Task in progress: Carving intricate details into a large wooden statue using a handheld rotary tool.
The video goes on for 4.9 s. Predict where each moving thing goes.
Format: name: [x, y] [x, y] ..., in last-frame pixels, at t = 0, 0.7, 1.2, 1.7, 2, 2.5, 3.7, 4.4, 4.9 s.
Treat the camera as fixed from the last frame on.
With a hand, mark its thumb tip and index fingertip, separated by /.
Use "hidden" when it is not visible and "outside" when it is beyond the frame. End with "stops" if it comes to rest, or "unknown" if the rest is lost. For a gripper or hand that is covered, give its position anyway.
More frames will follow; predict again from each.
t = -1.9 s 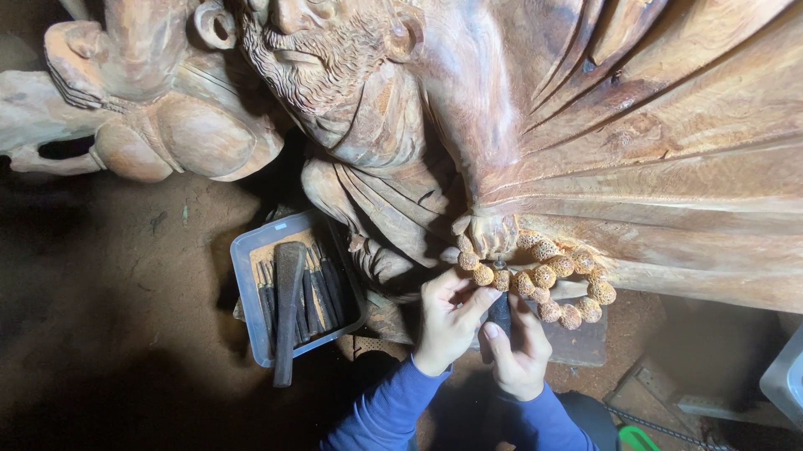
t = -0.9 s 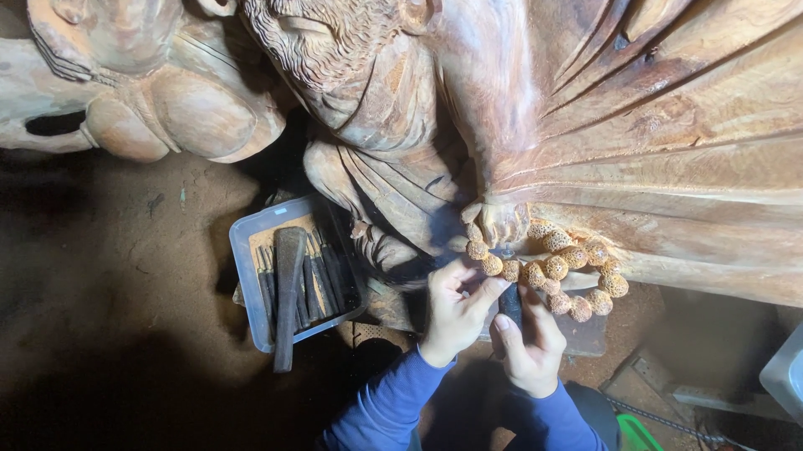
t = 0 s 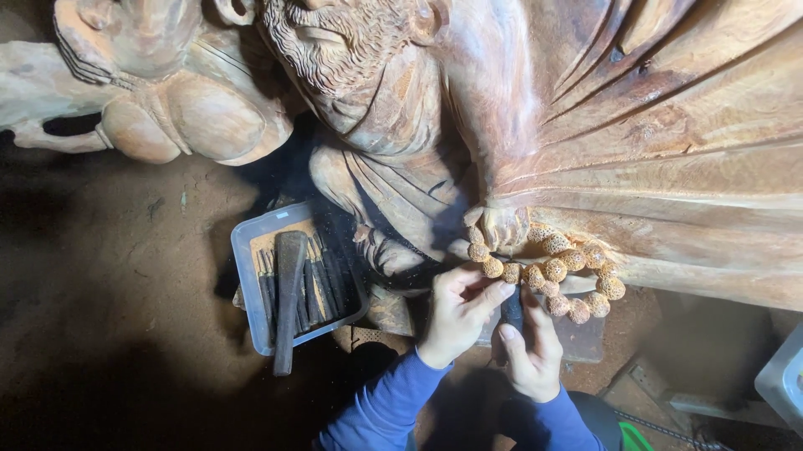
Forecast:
left hand: [507, 289]/[510, 277] [507, 286]/[508, 280] [509, 285]/[511, 279] [507, 285]/[509, 277] [505, 283]/[508, 275] [504, 287]/[495, 284] [509, 283]/[505, 290] [509, 283]/[508, 287] [503, 287]/[507, 282]

